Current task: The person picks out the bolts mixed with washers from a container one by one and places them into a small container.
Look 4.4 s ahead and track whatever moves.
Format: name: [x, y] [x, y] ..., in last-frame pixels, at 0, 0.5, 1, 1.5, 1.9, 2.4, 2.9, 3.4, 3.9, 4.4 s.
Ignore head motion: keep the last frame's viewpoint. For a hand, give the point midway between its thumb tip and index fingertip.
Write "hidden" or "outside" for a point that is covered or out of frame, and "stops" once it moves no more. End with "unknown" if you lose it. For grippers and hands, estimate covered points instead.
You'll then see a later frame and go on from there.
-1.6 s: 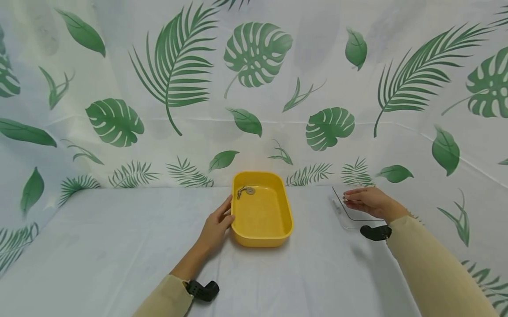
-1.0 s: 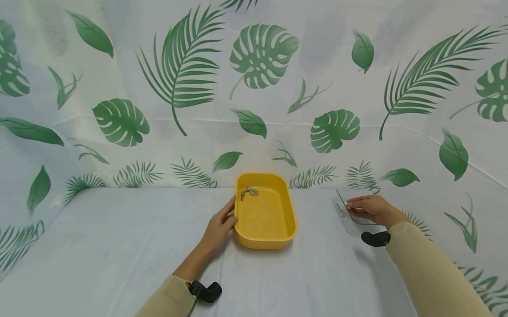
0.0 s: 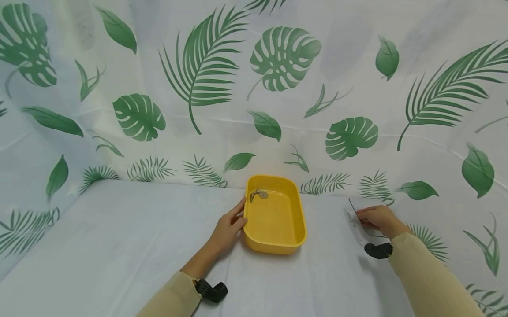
right hand: [365, 217] [366, 217] [366, 217] [370, 213] [360, 197] [326, 185] [300, 188] [281, 190] [269, 194] [264, 194]

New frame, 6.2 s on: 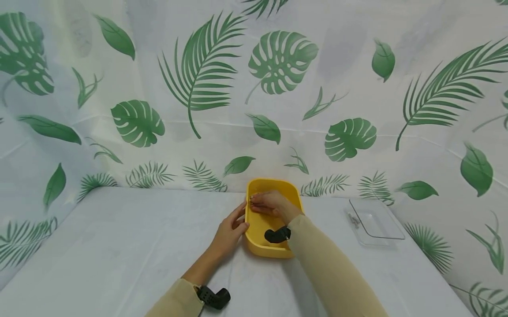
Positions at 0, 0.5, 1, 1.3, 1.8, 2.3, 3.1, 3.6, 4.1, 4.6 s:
small silver bolt: [252, 202] [263, 198] [276, 194] [285, 192] [305, 194] [338, 196] [363, 207] [364, 213] [361, 217] [360, 219]
right hand: [260, 198] [272, 195] [284, 193] [294, 192] [314, 195] [346, 197] [369, 208] [372, 215] [368, 218] [368, 220]

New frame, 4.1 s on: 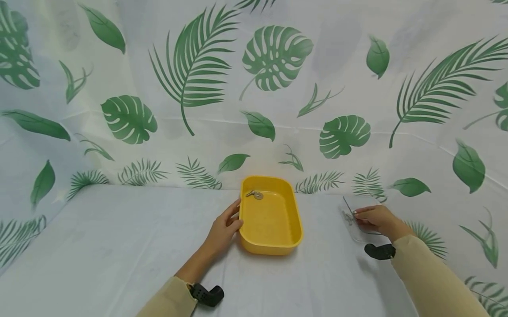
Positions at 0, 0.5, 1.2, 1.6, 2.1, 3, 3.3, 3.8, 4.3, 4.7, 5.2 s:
right hand: [362, 215] [362, 217] [364, 216] [364, 210] [353, 196] [302, 184] [284, 187] [267, 192] [262, 192] [257, 193] [254, 194]

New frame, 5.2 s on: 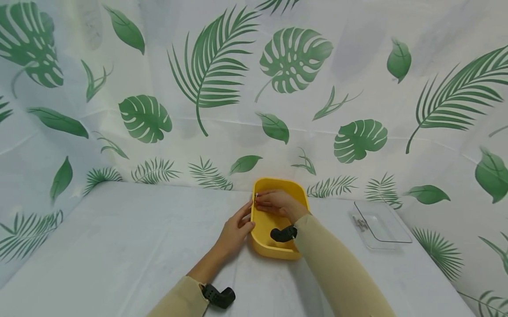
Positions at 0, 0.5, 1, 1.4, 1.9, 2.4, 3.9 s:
small silver bolt: [256, 199] [261, 196] [284, 189] [309, 189] [345, 198] [365, 208] hidden
right hand: [265, 196] [270, 195] [291, 191] [317, 191] [350, 200] [372, 210] unknown

